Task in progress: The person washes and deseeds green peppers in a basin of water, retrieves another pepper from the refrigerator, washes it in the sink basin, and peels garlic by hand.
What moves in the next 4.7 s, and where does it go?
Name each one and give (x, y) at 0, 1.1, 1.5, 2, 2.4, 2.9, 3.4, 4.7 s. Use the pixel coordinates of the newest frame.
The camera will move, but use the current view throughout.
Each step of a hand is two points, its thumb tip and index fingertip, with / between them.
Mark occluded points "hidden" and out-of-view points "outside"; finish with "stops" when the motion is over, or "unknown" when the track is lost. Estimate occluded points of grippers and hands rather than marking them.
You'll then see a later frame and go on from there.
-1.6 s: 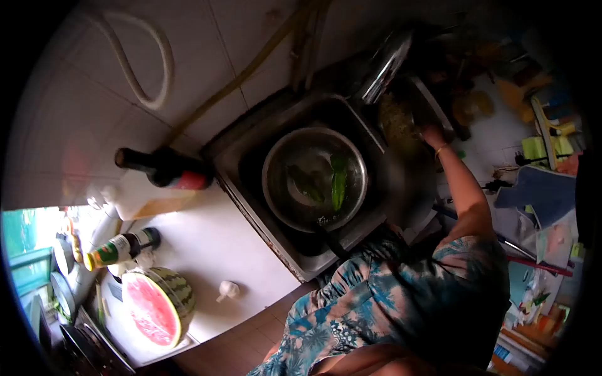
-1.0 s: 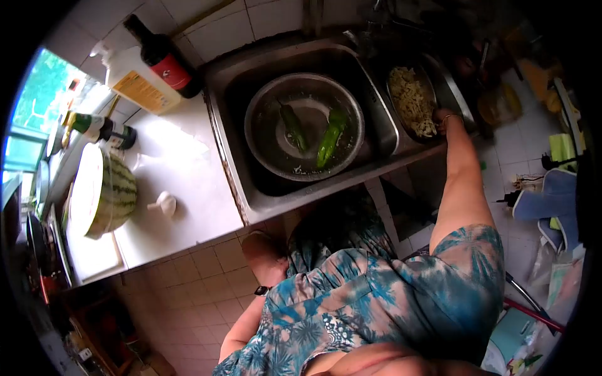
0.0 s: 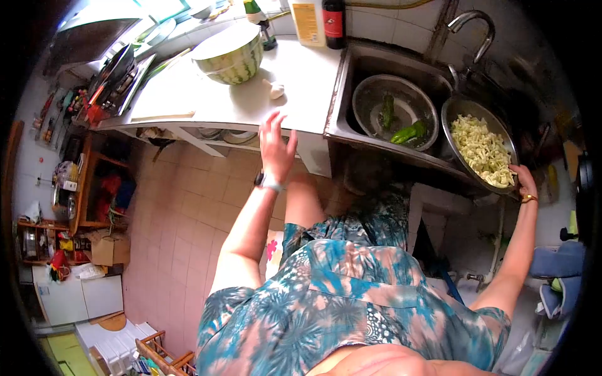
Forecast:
steel bowl of cauliflower: (480, 147) (312, 71) (310, 73) stops
half watermelon: (229, 55) (229, 55) (231, 52) (234, 47) stops
garlic bulb: (276, 90) (253, 95) (247, 94) hidden hidden hidden hidden hidden
left hand: (295, 133)/(287, 116) (258, 102)/(246, 86) (227, 79)/(204, 82) (206, 41)/(210, 50) (196, 43)/(207, 49) (277, 164)/(276, 159) (329, 181)/(333, 180) (278, 114)/(271, 102)
right hand: (513, 163)/(511, 165) (346, 61)/(346, 72) (349, 72)/(350, 85) (352, 77)/(347, 87) (351, 62)/(349, 75) (412, 222)/(415, 215) (379, 230)/(377, 229) (414, 127)/(409, 116)

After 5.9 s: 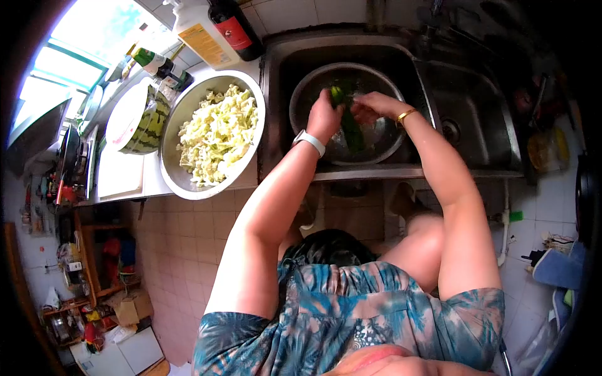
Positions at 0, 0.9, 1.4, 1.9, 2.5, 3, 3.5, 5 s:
long green pepper: (339, 97) (363, 129) (351, 107) (355, 82) (346, 86) (356, 84) (355, 116) (348, 105)
left hand: (341, 104)/(333, 95) (347, 134)/(346, 125) (340, 92)/(328, 89) (324, 83)/(329, 84) (351, 106)/(338, 92) (357, 105)/(342, 94) (342, 137)/(334, 126) (346, 103)/(340, 90)
right hand: (355, 102)/(358, 113) (359, 128)/(362, 119) (343, 107)/(344, 101) (354, 83)/(347, 87) (355, 79)/(349, 89) (355, 90)/(350, 93) (366, 109)/(376, 117) (355, 119)/(347, 102)

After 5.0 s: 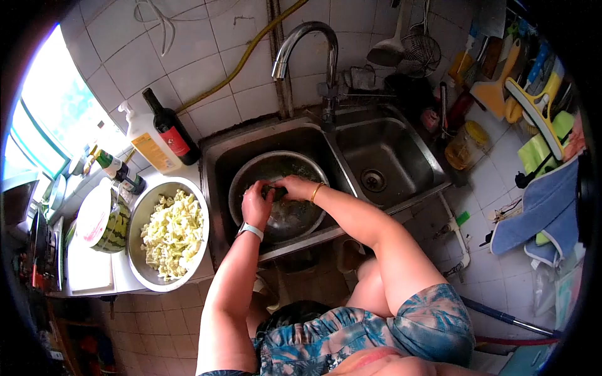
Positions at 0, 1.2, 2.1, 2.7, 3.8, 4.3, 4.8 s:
long green pepper: (275, 191) (279, 200) (284, 182) (282, 170) (278, 175) (269, 183) (272, 180)
left hand: (271, 190)/(264, 181) (267, 203)/(263, 191) (281, 197)/(272, 188) (279, 189)/(275, 188) (281, 190)/(268, 174) (274, 191)/(261, 176) (278, 190)/(266, 172)
right hand: (283, 200)/(274, 188) (295, 199)/(286, 191) (289, 161)/(291, 162) (285, 157)/(283, 150) (284, 168)/(280, 170) (276, 169)/(278, 165) (271, 174)/(273, 169)

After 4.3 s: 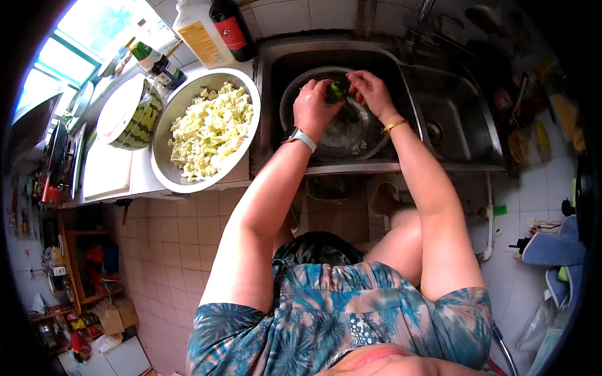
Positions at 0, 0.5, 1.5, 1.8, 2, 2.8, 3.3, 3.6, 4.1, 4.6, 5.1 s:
long green pepper: (337, 93) (341, 91) (340, 99) (324, 86) (322, 86) (335, 87) (341, 87) (338, 89) (334, 81) (336, 80) (338, 89)
pepper stem and seed core: hidden hidden (371, 79) (363, 118) (340, 212) hidden hidden hidden hidden hidden hidden
small lined trash bin: (329, 188) (329, 188) (329, 188) (329, 188) (329, 188) (339, 203) (344, 209) (345, 200) (341, 204) stops
left hand: (340, 103)/(330, 83) (345, 104)/(336, 80) (349, 103)/(335, 90) (335, 88)/(315, 76) (334, 88)/(316, 78) (337, 99)/(334, 77) (336, 86)/(324, 78) (331, 81)/(319, 82) (338, 88)/(318, 81) (337, 89)/(332, 90) (340, 95)/(337, 102)
right hand: (348, 81)/(349, 78) (343, 84)/(344, 80) (374, 70)/(367, 79) (368, 103)/(357, 118) (337, 195)/(333, 207) (342, 163)/(346, 163) (341, 180)/(344, 179) (334, 232)/(334, 228) (352, 85)/(346, 101) (343, 86)/(343, 87) (341, 87)/(345, 88)

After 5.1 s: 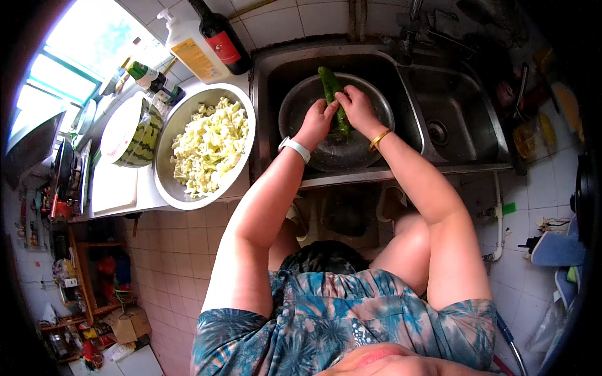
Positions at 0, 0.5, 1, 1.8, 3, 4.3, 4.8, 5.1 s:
left hand: (336, 103)/(335, 110) (332, 98)/(326, 91) (331, 98)/(324, 90) (332, 97)/(328, 95) (336, 103)/(332, 101) (327, 99)/(324, 95) (335, 110)/(332, 106) (328, 110)/(325, 107)
right hand: (337, 94)/(341, 95) (336, 98)/(341, 96) (336, 102)/(336, 94) (336, 101)/(339, 97) (337, 109)/(340, 104) (339, 112)/(338, 109) (338, 110)/(342, 103) (334, 107)/(341, 103)

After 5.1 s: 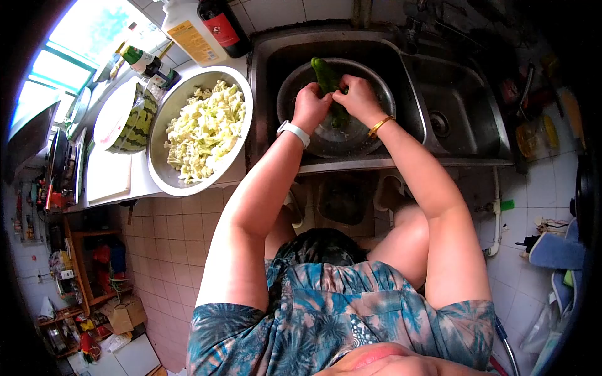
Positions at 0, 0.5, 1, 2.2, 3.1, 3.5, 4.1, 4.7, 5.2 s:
left hand: (329, 95)/(325, 92) (333, 91)/(330, 88) (331, 84)/(327, 90) (328, 80)/(327, 85) (334, 85)/(335, 81) (328, 82)/(335, 78) (333, 85)/(328, 79) (326, 85)/(319, 80) (318, 81)/(325, 81)
right hand: (335, 92)/(342, 89) (358, 75)/(358, 76) (358, 211)/(353, 208) (354, 91)/(355, 95) (349, 206)/(358, 202) (355, 95)/(358, 92) (340, 111)/(345, 100) (338, 111)/(343, 104) (346, 141)/(355, 135)

